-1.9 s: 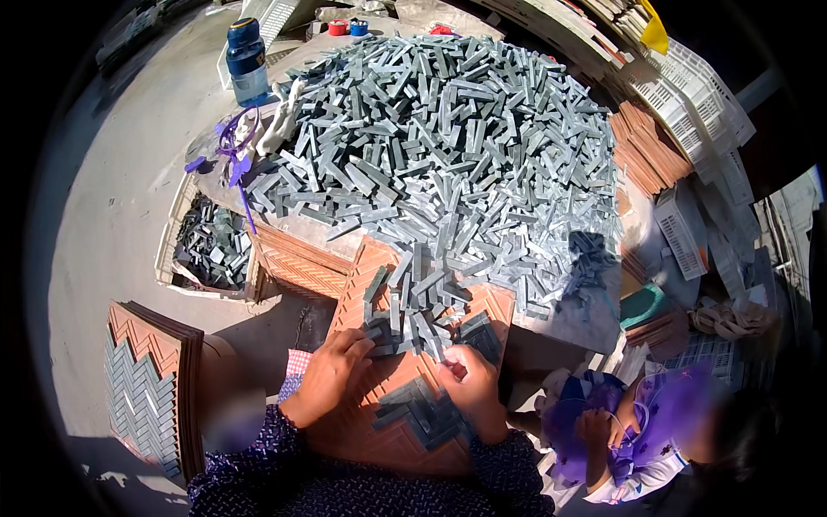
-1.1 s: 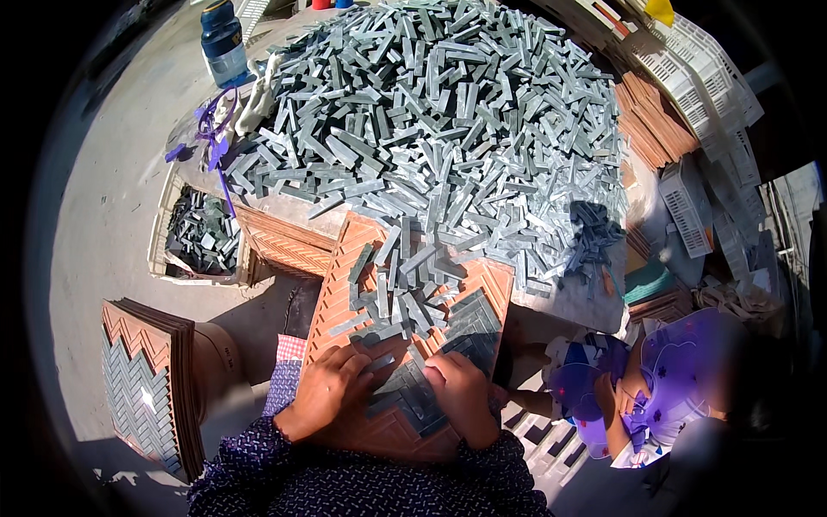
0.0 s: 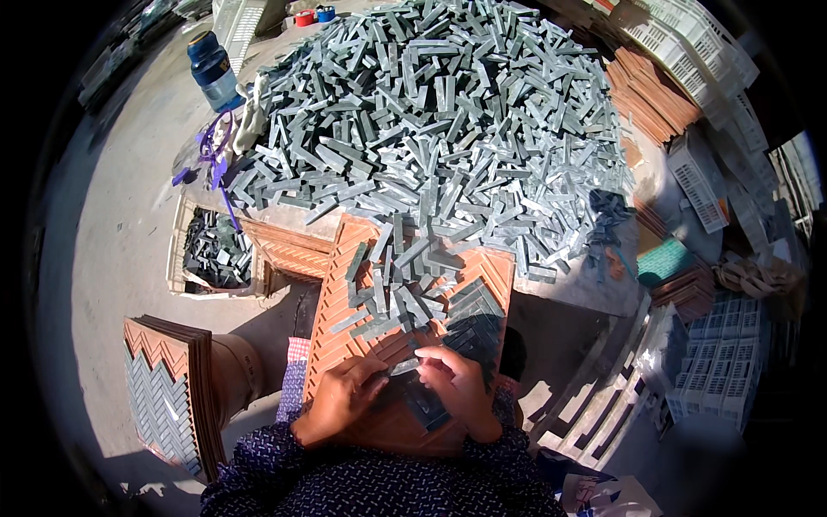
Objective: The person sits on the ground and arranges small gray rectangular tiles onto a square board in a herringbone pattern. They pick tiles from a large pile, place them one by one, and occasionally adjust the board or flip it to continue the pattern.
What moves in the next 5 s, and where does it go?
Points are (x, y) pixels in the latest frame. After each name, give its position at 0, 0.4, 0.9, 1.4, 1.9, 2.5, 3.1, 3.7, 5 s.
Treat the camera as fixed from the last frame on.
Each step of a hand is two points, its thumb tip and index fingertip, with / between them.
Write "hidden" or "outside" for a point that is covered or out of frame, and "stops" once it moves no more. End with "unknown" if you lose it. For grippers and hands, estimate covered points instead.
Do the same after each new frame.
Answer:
small gray rectangular tile: hidden hidden (420, 320) (436, 269) (424, 333) (427, 340) (427, 343) hidden hidden
left hand: (383, 382)/(382, 368) (379, 373)/(378, 361) (389, 355)/(384, 332) (410, 271)/(405, 257) (368, 327)/(359, 304) (390, 368)/(388, 354) (388, 375)/(399, 345) (389, 369)/(399, 349) (378, 365)/(379, 350)
right hand: (423, 367)/(420, 354) (447, 372)/(446, 359) (427, 334)/(430, 318) (430, 283)/(441, 268) (427, 351)/(432, 331) (428, 351)/(434, 333) (437, 346)/(433, 335) (425, 341)/(414, 333) (406, 346)/(400, 334)

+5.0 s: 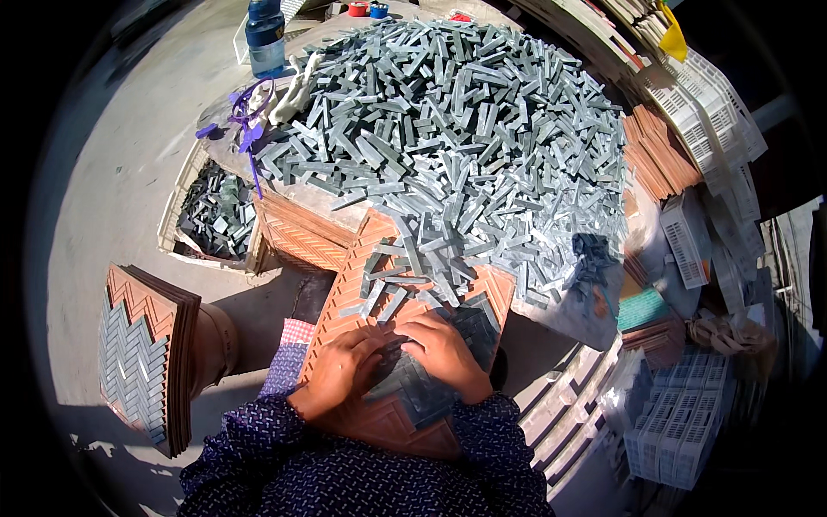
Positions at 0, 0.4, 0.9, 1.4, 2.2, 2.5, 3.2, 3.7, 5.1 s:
small gray rectangular tile: (392, 305) (392, 305) (376, 299) (361, 364) (360, 393) stops
small gray rectangular tile: hidden hidden (358, 309) (358, 309) (356, 311) (348, 332) (331, 377) stops
small gray rectangular tile: hidden hidden hidden (383, 298) (383, 298) (383, 298) (359, 310) (365, 320) (363, 374)
left hand: (377, 358)/(380, 344) (386, 353)/(390, 344) (297, 329)/(302, 319) (305, 336)/(307, 328) (338, 332)/(337, 324) (376, 314)/(368, 297) (314, 386)/(312, 380) (318, 388)/(315, 374) (318, 378)/(318, 366)
right hand: (406, 344)/(402, 332) (421, 322)/(416, 315) (396, 316)/(392, 308) (367, 361)/(361, 343) (356, 384)/(353, 376) (368, 383)/(368, 373) (372, 319)/(366, 301) (374, 327)/(374, 315) (360, 362)/(356, 351)

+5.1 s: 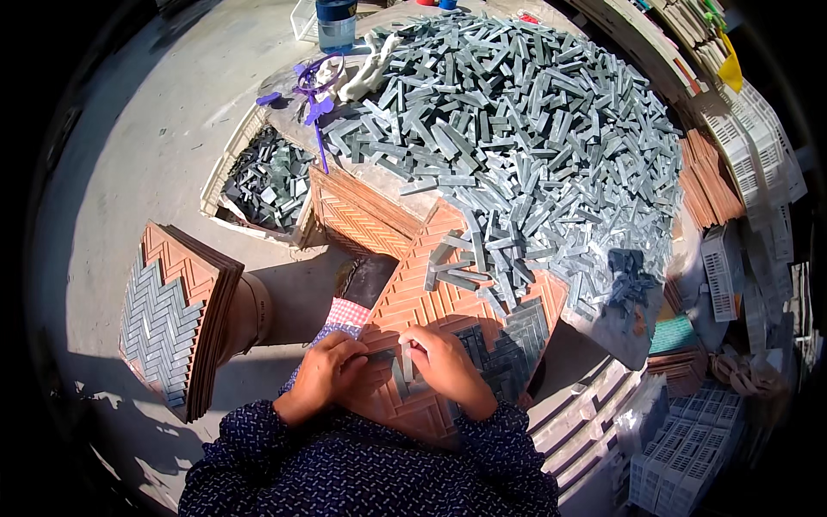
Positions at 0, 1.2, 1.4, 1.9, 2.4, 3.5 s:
small gray rectangular tile: (430, 275) (408, 295) (381, 332) (380, 343) (374, 334) (371, 346)
small gray rectangular tile: hidden (463, 285) (455, 283) (428, 321) (412, 340) (404, 358)
left hand: (362, 362)/(364, 350) (393, 310)/(387, 294) (366, 343)/(365, 329) (366, 350)/(365, 343) (356, 348)/(354, 338) (354, 356)/(355, 341)
right hand: (408, 351)/(406, 340) (450, 341)/(454, 329) (451, 299)/(457, 284) (432, 316)/(432, 301) (414, 336)/(412, 323) (411, 351)/(408, 330)

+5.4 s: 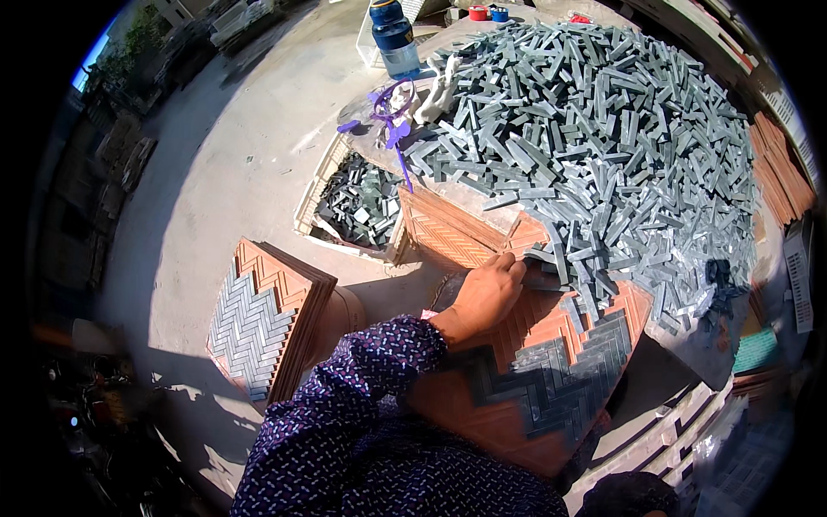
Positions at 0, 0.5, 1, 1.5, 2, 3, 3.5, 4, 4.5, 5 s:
small gray rectangular tile: (532, 264) (462, 350) (467, 346) hidden hidden hidden hidden hidden hidden hidden
small gray rectangular tile: hidden (549, 289) (549, 289) (541, 290) (524, 328) (520, 351) hidden hidden hidden hidden
small gray rectangular tile: hidden (525, 264) (525, 264) (525, 264) (525, 264) (529, 257) (464, 316) (473, 332) hidden hidden
small gray rectangular tile: hidden hidden hidden hidden hidden hidden hidden (540, 264) (505, 337) (508, 340)
left hand: (518, 288)/(515, 275) (452, 358)/(454, 341) (452, 357)/(456, 340) (447, 337)/(452, 327) (435, 331)/(440, 324) (525, 280)/(517, 260) (456, 327)/(450, 313) (459, 339)/(461, 330) (465, 339)/(467, 330) (465, 345)/(468, 331)

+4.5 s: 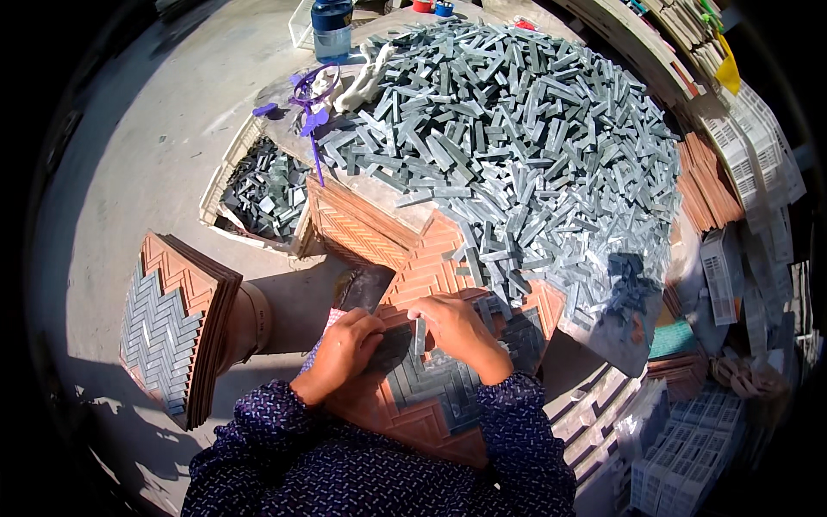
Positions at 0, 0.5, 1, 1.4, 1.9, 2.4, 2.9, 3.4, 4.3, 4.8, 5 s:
small gray rectangular tile: hidden hidden hidden hidden (486, 316) (486, 311) (470, 318) (428, 327) hidden hidden hidden
small gray rectangular tile: hidden hidden hidden hidden hidden hidden hidden hidden (475, 253) (395, 319) (399, 319)
small gray rectangular tile: hidden hidden hidden hidden hidden hidden hidden hidden (495, 296) (489, 307) (492, 322)
left hand: (379, 338)/(380, 329) (378, 344)/(381, 331) (379, 342)/(383, 330) (379, 344)/(382, 330) (379, 341)/(383, 329) (384, 335)/(387, 327) (362, 323)/(363, 318) (367, 327)/(368, 322) (450, 268)/(466, 253) (381, 328)/(386, 313) (382, 327)/(388, 313)
right hand: (425, 315)/(415, 311) (422, 320)/(413, 313) (419, 314)/(416, 308) (415, 316)/(413, 311) (418, 332)/(418, 318) (487, 315)/(493, 305) (471, 315)/(477, 294) (431, 319)/(426, 303) (492, 307)/(498, 293) (496, 309)/(501, 298) (502, 330)/(494, 316)

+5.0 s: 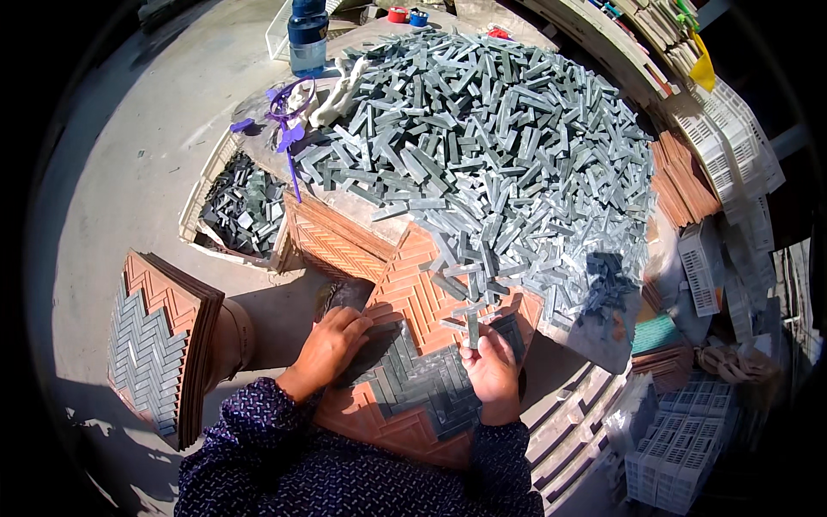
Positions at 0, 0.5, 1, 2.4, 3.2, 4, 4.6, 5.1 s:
small gray rectangular tile: (472, 328) (437, 332) (426, 318) (414, 326) hidden hidden hidden hidden
small gray rectangular tile: hidden hidden hidden (452, 320) (397, 307) (418, 318) (418, 314) hidden
small gray rectangular tile: hidden hidden hidden hidden hidden (445, 251) (438, 253) (390, 312)
right hand: (482, 336)/(473, 322) (434, 351)/(443, 316) (427, 331)/(429, 300) (450, 321)/(451, 305) (406, 296)/(408, 286) (420, 304)/(415, 292) (445, 266)/(448, 256) (394, 312)/(392, 307)

